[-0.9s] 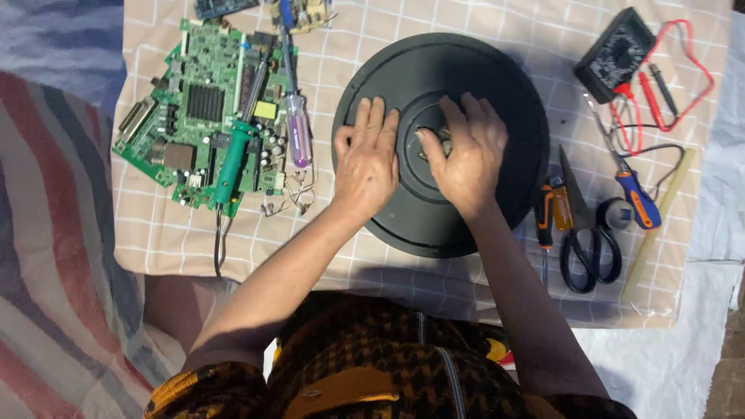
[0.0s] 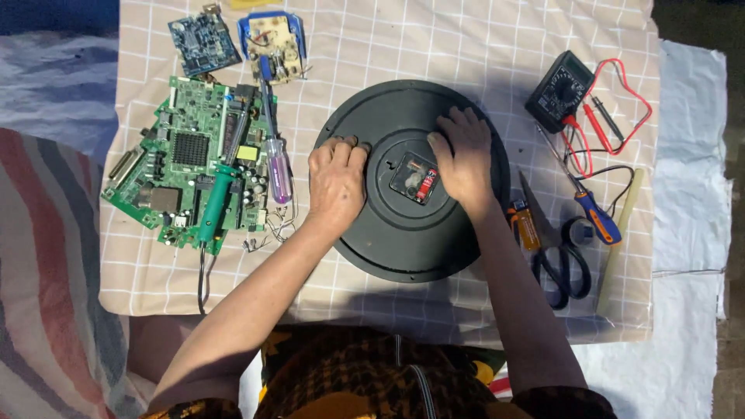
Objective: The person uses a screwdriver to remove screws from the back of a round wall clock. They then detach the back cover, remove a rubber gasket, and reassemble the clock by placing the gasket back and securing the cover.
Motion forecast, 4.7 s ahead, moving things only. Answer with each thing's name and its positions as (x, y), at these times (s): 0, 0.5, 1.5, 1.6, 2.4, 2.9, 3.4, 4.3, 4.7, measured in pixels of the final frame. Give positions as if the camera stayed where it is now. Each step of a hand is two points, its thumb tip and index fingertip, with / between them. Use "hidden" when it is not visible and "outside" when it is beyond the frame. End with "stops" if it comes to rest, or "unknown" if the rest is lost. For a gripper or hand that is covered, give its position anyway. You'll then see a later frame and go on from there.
small metal screw: hidden hidden hidden hidden hidden hidden hidden (417, 306) (434, 315)
left hand: (356, 165)/(364, 151) (357, 161)/(370, 136) (357, 169)/(367, 137) (350, 159)/(362, 136) (214, 242)/(208, 253) (220, 207)/(223, 208) (268, 216)/(274, 210) (412, 302)/(414, 299) (431, 311)/(428, 314)
right hand: (430, 133)/(439, 119) (441, 153)/(458, 130) (432, 192)/(459, 167) (468, 199)/(482, 180) (590, 278)/(586, 268) (549, 286)/(545, 276) (527, 285)/(527, 273) (426, 315)/(425, 303) (439, 323)/(441, 314)

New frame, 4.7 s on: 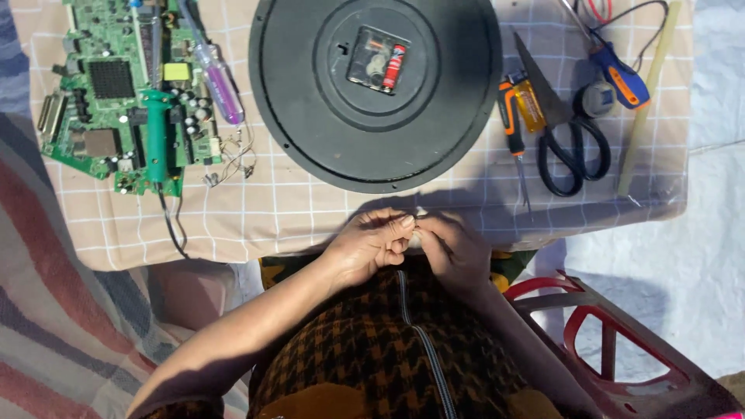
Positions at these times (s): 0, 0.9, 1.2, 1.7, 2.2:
small metal screw: (416, 221) (497, 110) (486, 114) (486, 113) hidden
left hand: (411, 217)/(410, 222) (412, 77)/(410, 57) (410, 76)/(410, 56) (409, 75)/(409, 58) (401, 84)/(398, 62)
right hand: (421, 228)/(421, 218) (508, 108)/(499, 108) (509, 105)/(488, 115) (499, 110)/(485, 110) (448, 148)/(444, 143)

